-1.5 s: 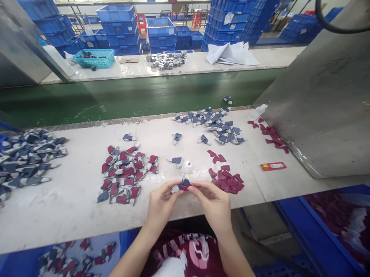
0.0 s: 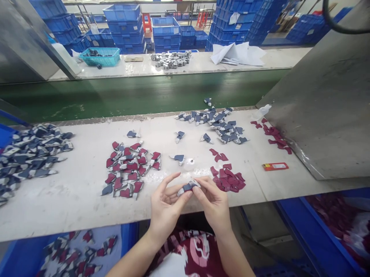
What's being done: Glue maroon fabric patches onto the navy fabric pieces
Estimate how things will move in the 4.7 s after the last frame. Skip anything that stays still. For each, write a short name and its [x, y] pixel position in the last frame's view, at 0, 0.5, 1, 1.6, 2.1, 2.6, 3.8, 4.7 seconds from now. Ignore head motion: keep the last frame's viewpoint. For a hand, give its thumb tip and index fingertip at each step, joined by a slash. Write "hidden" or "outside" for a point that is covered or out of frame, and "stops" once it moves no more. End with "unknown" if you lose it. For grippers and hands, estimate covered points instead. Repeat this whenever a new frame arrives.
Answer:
clear plastic glue bottle: [191, 164] [191, 164] [191, 164] [191, 164] [191, 164] [198, 168] [209, 183] [212, 185]
navy and grey fabric piece: [188, 187] [191, 183] [185, 191] [178, 190] [120, 147] hidden hidden hidden
maroon fabric patch: [190, 191] [192, 185] [187, 190] [181, 189] hidden hidden hidden hidden
navy and grey fabric piece: [208, 102] [208, 102] [208, 102] [208, 102] [208, 102] [169, 99] [182, 177] [182, 177]
left hand: [194, 191]/[184, 175] [186, 192]/[191, 181] [185, 194]/[192, 184] [178, 191]/[183, 186] [123, 148]/[125, 144] [162, 106]/[168, 106] [178, 181]/[181, 178] [179, 181]/[181, 178]
right hand: [193, 187]/[189, 179] [195, 182]/[189, 180] [194, 190]/[188, 191] [184, 189]/[184, 191] [184, 175]/[183, 172] [191, 174]/[192, 163] [197, 179]/[198, 176] [202, 179]/[203, 178]

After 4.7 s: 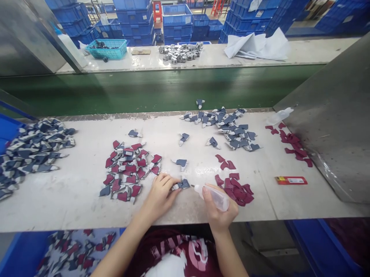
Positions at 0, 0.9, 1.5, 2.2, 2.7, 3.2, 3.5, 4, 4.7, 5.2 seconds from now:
clear plastic glue bottle: [215, 197] [205, 191] [208, 194] [226, 193] [208, 174] stops
navy and grey fabric piece: [183, 185] [181, 185] [183, 186] [180, 185] [179, 185] [179, 185] [179, 185] [179, 185] [184, 194] [186, 196]
navy and grey fabric piece: [200, 103] [200, 103] [200, 103] [200, 103] [152, 104] [178, 129] [185, 152] stops
maroon fabric patch: hidden hidden hidden hidden hidden hidden hidden [231, 181] [191, 198] [188, 199]
left hand: [179, 187]/[182, 185] [179, 188]/[182, 186] [179, 188]/[182, 184] [176, 185]/[179, 174] [157, 105]/[152, 102] [177, 131]/[183, 129] [181, 154]/[186, 151] [177, 189]/[177, 184] [182, 197]/[185, 188] [185, 202]/[189, 193]
right hand: [204, 188]/[205, 187] [196, 186]/[196, 185] [199, 187]/[199, 189] [215, 188]/[221, 186] [201, 177]/[205, 169] [221, 167]/[216, 163] [225, 163]/[218, 163] [232, 184]/[230, 173] [200, 202]/[189, 195] [196, 203]/[190, 200]

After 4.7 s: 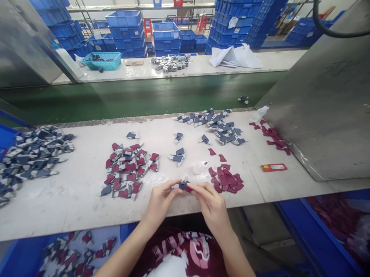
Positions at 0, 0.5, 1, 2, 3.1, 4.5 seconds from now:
navy and grey fabric piece: [182, 185] [184, 186] [185, 188] [186, 189] [174, 191] hidden
maroon fabric patch: [188, 188] [186, 189] [188, 193] [189, 194] [177, 188] hidden
left hand: [180, 189]/[182, 181] [183, 192]/[186, 184] [190, 193]/[187, 184] [188, 195]/[187, 185] [177, 191]/[183, 184] [149, 116]/[148, 113]
right hand: [196, 191]/[186, 185] [193, 192]/[187, 190] [191, 192]/[187, 187] [193, 187]/[188, 183] [186, 188]/[174, 188] [187, 176]/[188, 165]

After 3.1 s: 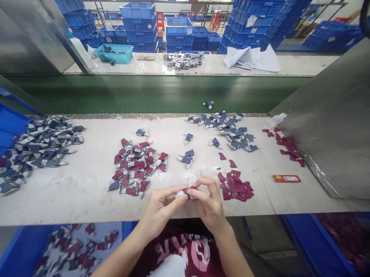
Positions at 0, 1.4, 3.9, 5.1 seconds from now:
clear plastic glue bottle: [212, 172] [211, 171] [235, 194] [221, 193]
navy and grey fabric piece: hidden [281, 98] [248, 94] [195, 179]
left hand: [189, 195]/[194, 188] [161, 114]/[159, 111] [221, 104]/[228, 102] [183, 182]/[190, 180]
right hand: [196, 191]/[185, 191] [195, 179]/[197, 168] [218, 189]/[223, 184] [214, 188]/[213, 185]

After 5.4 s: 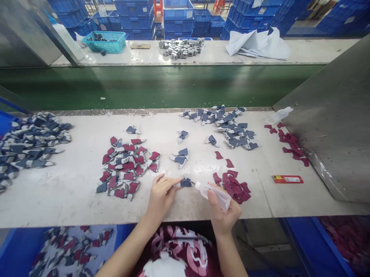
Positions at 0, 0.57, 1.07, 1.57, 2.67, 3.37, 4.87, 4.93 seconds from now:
clear plastic glue bottle: [215, 195] [217, 198] [221, 201] [209, 196] [218, 199] [205, 175] [196, 171] [196, 171]
left hand: [176, 183]/[183, 181] [178, 185]/[183, 181] [179, 184]/[183, 181] [179, 185]/[184, 181] [178, 184]/[183, 182] [178, 184]/[182, 181] [184, 189]/[184, 183] [184, 190]/[184, 184]
right hand: [208, 190]/[207, 186] [211, 192]/[210, 190] [214, 194]/[213, 191] [204, 190]/[202, 188] [213, 191]/[211, 192] [199, 179]/[212, 171] [194, 189]/[195, 186] [192, 189]/[192, 188]

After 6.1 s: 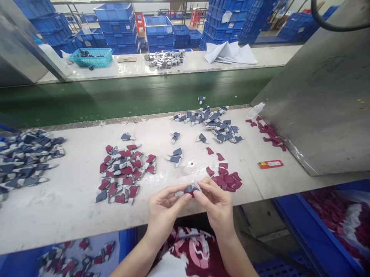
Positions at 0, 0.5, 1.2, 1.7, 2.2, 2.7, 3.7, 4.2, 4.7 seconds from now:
clear plastic glue bottle: [191, 166] [191, 166] [191, 166] [191, 166] [191, 166] [191, 166] [196, 177] [217, 184] [206, 185]
navy and grey fabric piece: [189, 189] [187, 188] [185, 184] [179, 187] [179, 192] [175, 184] hidden hidden hidden
maroon fabric patch: [190, 194] [189, 192] [187, 187] [182, 186] [182, 191] [176, 186] hidden hidden hidden
navy and grey fabric piece: [201, 100] [201, 100] [201, 100] [201, 100] [201, 100] [201, 100] [138, 107] [161, 151] [179, 182]
left hand: [193, 193]/[189, 186] [192, 194]/[188, 189] [183, 191]/[181, 184] [176, 192]/[177, 180] [181, 194]/[182, 190] [175, 189]/[173, 179] [142, 111]/[133, 103] [159, 139]/[161, 146] [174, 185]/[178, 181]
right hand: [195, 190]/[192, 183] [192, 188]/[187, 181] [187, 188]/[183, 177] [182, 189]/[184, 177] [184, 191]/[177, 194] [184, 188]/[177, 183] [187, 182]/[191, 170] [207, 182]/[211, 176] [197, 183]/[197, 180]

